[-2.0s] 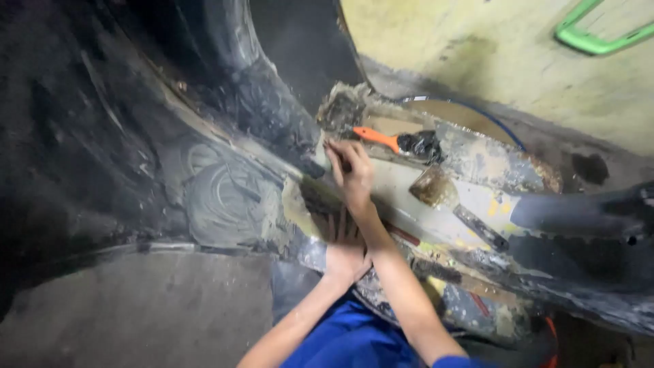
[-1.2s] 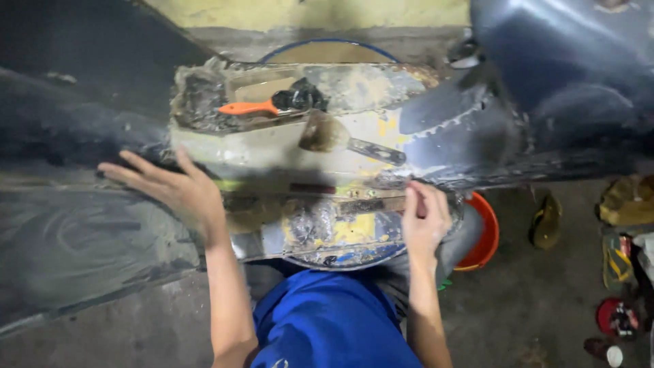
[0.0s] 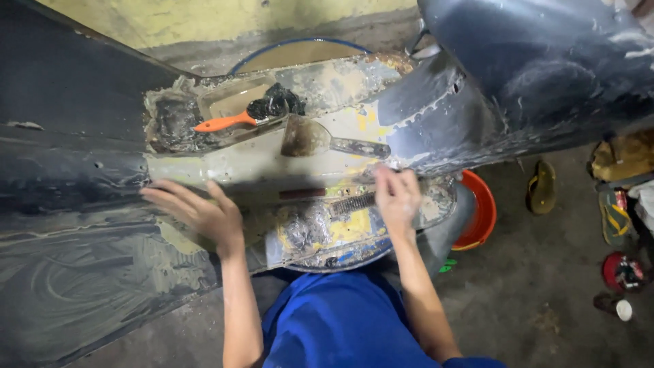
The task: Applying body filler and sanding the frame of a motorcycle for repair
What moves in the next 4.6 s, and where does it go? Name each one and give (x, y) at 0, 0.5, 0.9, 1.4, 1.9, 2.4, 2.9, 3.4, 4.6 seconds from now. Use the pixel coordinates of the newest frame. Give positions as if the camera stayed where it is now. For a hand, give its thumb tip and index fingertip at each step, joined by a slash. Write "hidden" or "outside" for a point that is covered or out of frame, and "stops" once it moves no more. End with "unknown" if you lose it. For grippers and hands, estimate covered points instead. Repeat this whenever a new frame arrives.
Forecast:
dark red sanding stick: (387, 184) (383, 180) (380, 180) (375, 182) (361, 181) (365, 171) (358, 164) (368, 162) (419, 181)
left hand: (206, 180)/(157, 180) (308, 174)/(289, 148) (344, 158)/(340, 128) (340, 148)/(326, 119) (339, 144)/(317, 120) (337, 144)/(315, 120) (335, 144)/(314, 120) (335, 144)/(314, 120) (379, 182)/(382, 141)
right hand: (374, 172)/(378, 171) (373, 167)/(378, 164) (367, 168)/(372, 165) (360, 173)/(365, 169) (344, 174)/(349, 168) (351, 166)/(354, 160) (344, 160)/(348, 153) (358, 158)/(360, 155) (412, 166)/(414, 164)

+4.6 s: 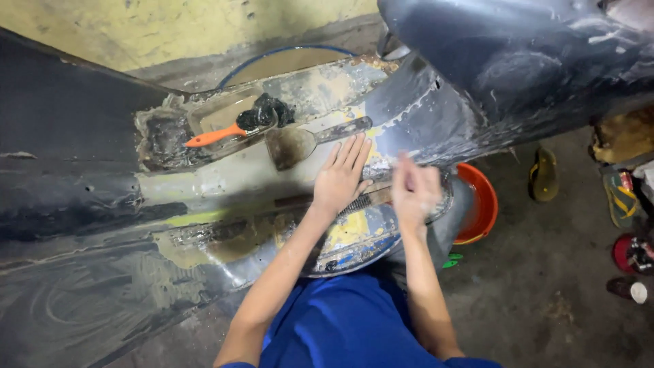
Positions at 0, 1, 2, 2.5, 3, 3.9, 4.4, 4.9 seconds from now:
dark red sanding stick: (408, 178) (383, 184) (417, 200) (423, 189) (373, 192) (352, 195) (404, 198) (392, 201)
wooden-handled wire brush: (372, 198) (372, 198) (372, 198) (358, 204) (338, 215) (341, 221) stops
left hand: (371, 182)/(369, 141) (365, 185)/(368, 141) (359, 183)/(362, 166) (328, 235)/(334, 211) (315, 208)/(314, 196) (304, 205)/(302, 202) (336, 214)/(334, 204) (334, 214)/(337, 200)
right hand: (400, 163)/(401, 161) (369, 178)/(375, 175) (407, 192)/(414, 190) (416, 184)/(415, 178) (366, 192)/(361, 194) (343, 199)/(340, 201) (398, 189)/(396, 191) (377, 194)/(379, 193)

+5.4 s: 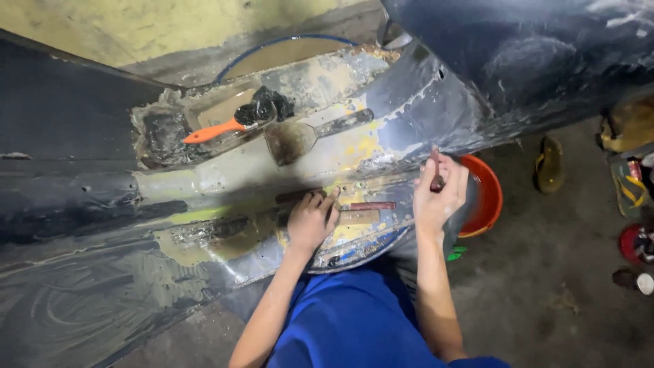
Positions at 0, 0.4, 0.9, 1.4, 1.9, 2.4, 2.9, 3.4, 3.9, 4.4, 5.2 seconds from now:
dark red sanding stick: (436, 172) (421, 165) (385, 173) (392, 166) (385, 163) (371, 175) (371, 174) (368, 184) (370, 183) (363, 188) (395, 170)
left hand: (334, 208)/(336, 197) (333, 209)/(336, 196) (333, 194)/(335, 186) (342, 173)/(346, 153) (339, 175)/(342, 153) (339, 176)/(342, 155) (337, 177)/(339, 157) stops
right hand: (433, 160)/(437, 159) (414, 155)/(418, 154) (375, 161)/(373, 164) (385, 157)/(385, 155) (376, 154)/(378, 153) (358, 169)/(357, 169) (358, 167)/(359, 166) (354, 181)/(355, 182) (353, 182)/(354, 175) (347, 189)/(347, 187) (390, 159)/(390, 151)

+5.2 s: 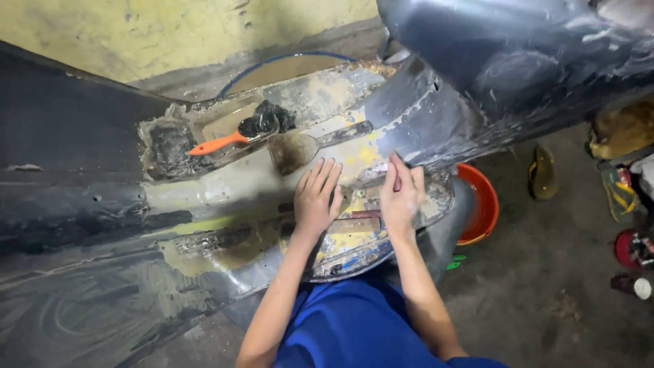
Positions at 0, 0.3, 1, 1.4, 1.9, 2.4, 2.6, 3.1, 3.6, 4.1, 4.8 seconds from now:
dark red sanding stick: (395, 176) (387, 180) (395, 177) (373, 185) (377, 188) (379, 189) (374, 188) (369, 192) (373, 187) (367, 192) (371, 187)
right hand: (390, 165)/(390, 158) (376, 172)/(374, 172) (390, 169)/(390, 162) (361, 179)/(361, 179) (362, 181)/(365, 181) (363, 181)/(365, 179) (359, 186)/(361, 180) (350, 192)/(352, 188) (357, 183)/(358, 180) (349, 190)/(351, 183) (354, 181)/(356, 180)

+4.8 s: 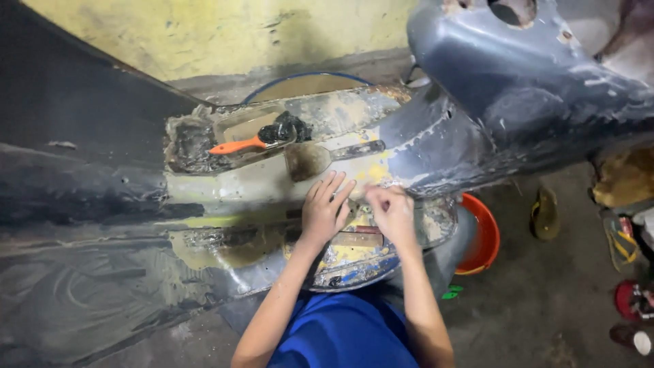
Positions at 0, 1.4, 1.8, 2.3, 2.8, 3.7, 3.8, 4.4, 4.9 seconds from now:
dark red sanding stick: (380, 202) (397, 193) (386, 205) (406, 182) (418, 194) (425, 179) (437, 171) (435, 180) (430, 190)
left hand: (345, 201)/(356, 184) (347, 202)/(353, 182) (367, 195)/(377, 189) (394, 186)/(401, 168) (421, 186)/(417, 156) (431, 175)/(418, 144) (439, 159)/(425, 128) (440, 170)/(424, 137) (436, 176)/(423, 144)
right hand: (365, 195)/(366, 194) (391, 186)/(394, 181) (377, 202)/(387, 190) (414, 190)/(396, 207) (414, 196)/(404, 207) (429, 185)/(423, 202) (440, 171)/(432, 185) (436, 184)/(431, 199) (430, 190)/(422, 202)

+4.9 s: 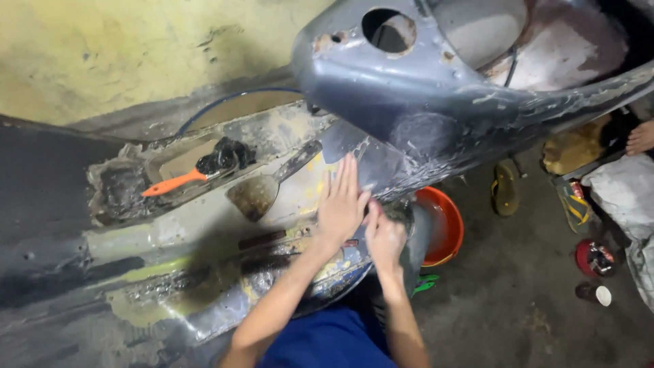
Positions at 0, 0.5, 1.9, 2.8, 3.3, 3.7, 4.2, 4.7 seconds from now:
dark red sanding stick: (370, 204) (372, 203) (334, 187) hidden hidden hidden hidden hidden
left hand: (373, 191)/(356, 159) (371, 189)/(357, 159) (340, 136)/(324, 120) (335, 125)/(315, 113) (337, 127)/(318, 116) (337, 124)/(328, 122) (365, 154)/(357, 125) (360, 158)/(348, 131)
right hand: (370, 205)/(366, 217) (369, 203)/(371, 209) (362, 230)/(358, 236) (350, 219)/(348, 224) (351, 220)/(348, 225) (349, 219)/(347, 226) (352, 222)/(352, 227) (352, 220)/(352, 223)

